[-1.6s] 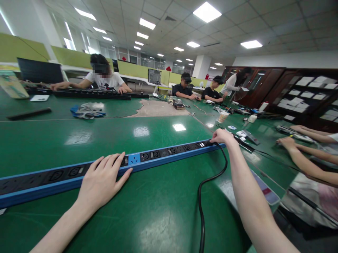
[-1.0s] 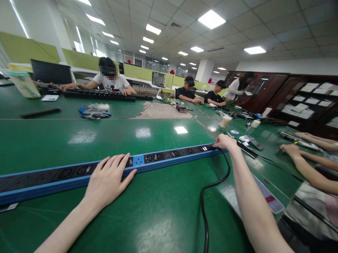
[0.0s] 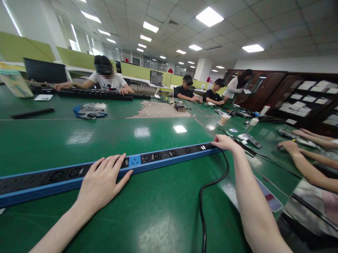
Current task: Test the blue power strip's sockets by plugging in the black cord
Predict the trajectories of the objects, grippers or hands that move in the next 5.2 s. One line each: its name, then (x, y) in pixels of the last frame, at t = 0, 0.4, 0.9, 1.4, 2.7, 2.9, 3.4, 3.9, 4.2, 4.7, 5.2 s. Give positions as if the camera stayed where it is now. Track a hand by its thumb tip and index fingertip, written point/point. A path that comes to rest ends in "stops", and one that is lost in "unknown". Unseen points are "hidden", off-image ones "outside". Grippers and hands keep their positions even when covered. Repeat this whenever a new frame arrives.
black power cord with plug: (205, 185) (212, 182) (213, 182) (213, 182) hidden hidden hidden (214, 184) (214, 185) (207, 177) (197, 183)
right hand: (213, 143)/(216, 143) (220, 133)/(224, 133) (217, 143)/(220, 142) (217, 143)/(220, 142) unknown

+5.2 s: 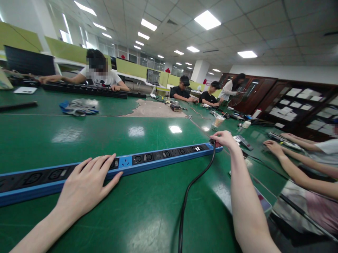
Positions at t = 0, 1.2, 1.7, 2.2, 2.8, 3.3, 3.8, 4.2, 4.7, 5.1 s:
black power cord with plug: (190, 184) (205, 178) (207, 179) stops
right hand: (212, 137)/(212, 139) (216, 137)/(221, 140) (214, 138)/(219, 142) stops

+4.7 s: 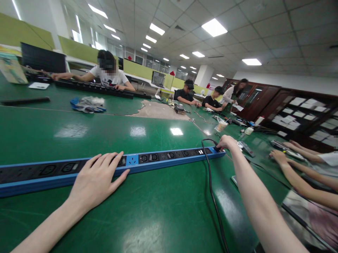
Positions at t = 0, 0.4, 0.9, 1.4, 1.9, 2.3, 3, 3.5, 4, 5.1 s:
right hand: (218, 147)/(221, 147) (217, 147)/(220, 146) (218, 148)/(221, 147) (218, 147)/(220, 146) (217, 145)/(221, 146) (217, 145)/(221, 146) (218, 141)/(221, 144) (224, 141)/(226, 143) (223, 142)/(226, 145) (222, 146)/(225, 146)

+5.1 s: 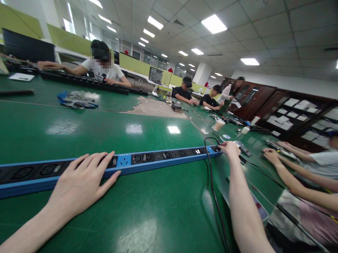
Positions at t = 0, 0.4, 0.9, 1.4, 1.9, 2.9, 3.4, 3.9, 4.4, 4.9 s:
black power cord with plug: (212, 181) (212, 182) (213, 182) (214, 182) (213, 182) (212, 183) (196, 177) (164, 202) (142, 227) (122, 232)
left hand: (119, 175)/(116, 152) (119, 175)/(117, 152) (119, 174)/(117, 152) (118, 174)/(116, 152) (118, 174)/(116, 152) (117, 174)/(114, 153) (117, 174)/(114, 153) (111, 167)/(116, 152) (125, 164)/(149, 170) (136, 171)/(139, 175)
right hand: (220, 146)/(222, 145) (220, 146)/(223, 146) (219, 146)/(222, 146) (220, 147)/(222, 148) (220, 146)/(222, 147) (220, 142)/(223, 144) (215, 133)/(216, 135) (179, 135)/(173, 130) (143, 133)/(137, 131) (123, 139)/(129, 134)

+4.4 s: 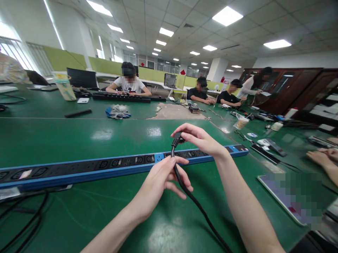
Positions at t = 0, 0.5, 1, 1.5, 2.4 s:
black power cord with plug: (191, 195) (178, 198) (184, 195) (197, 189) (92, 226)
left hand: (175, 156)/(187, 162) (182, 161)/(180, 165) (180, 170)/(176, 180) (60, 156)/(55, 158) (11, 169)/(15, 162)
right hand: (183, 135)/(175, 134) (168, 140)/(169, 137) (161, 140)/(160, 137) (158, 148)/(148, 152) (40, 162)/(54, 166)

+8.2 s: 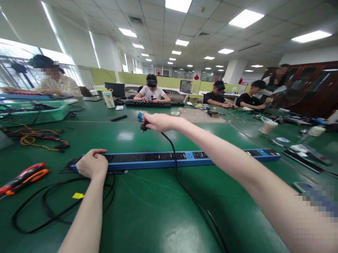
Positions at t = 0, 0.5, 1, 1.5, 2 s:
black power cord with plug: (178, 179) (172, 185) stops
right hand: (147, 127)/(146, 124) (124, 153)/(124, 154) (127, 153)/(127, 155) (127, 153)/(127, 156) (127, 156)/(127, 158)

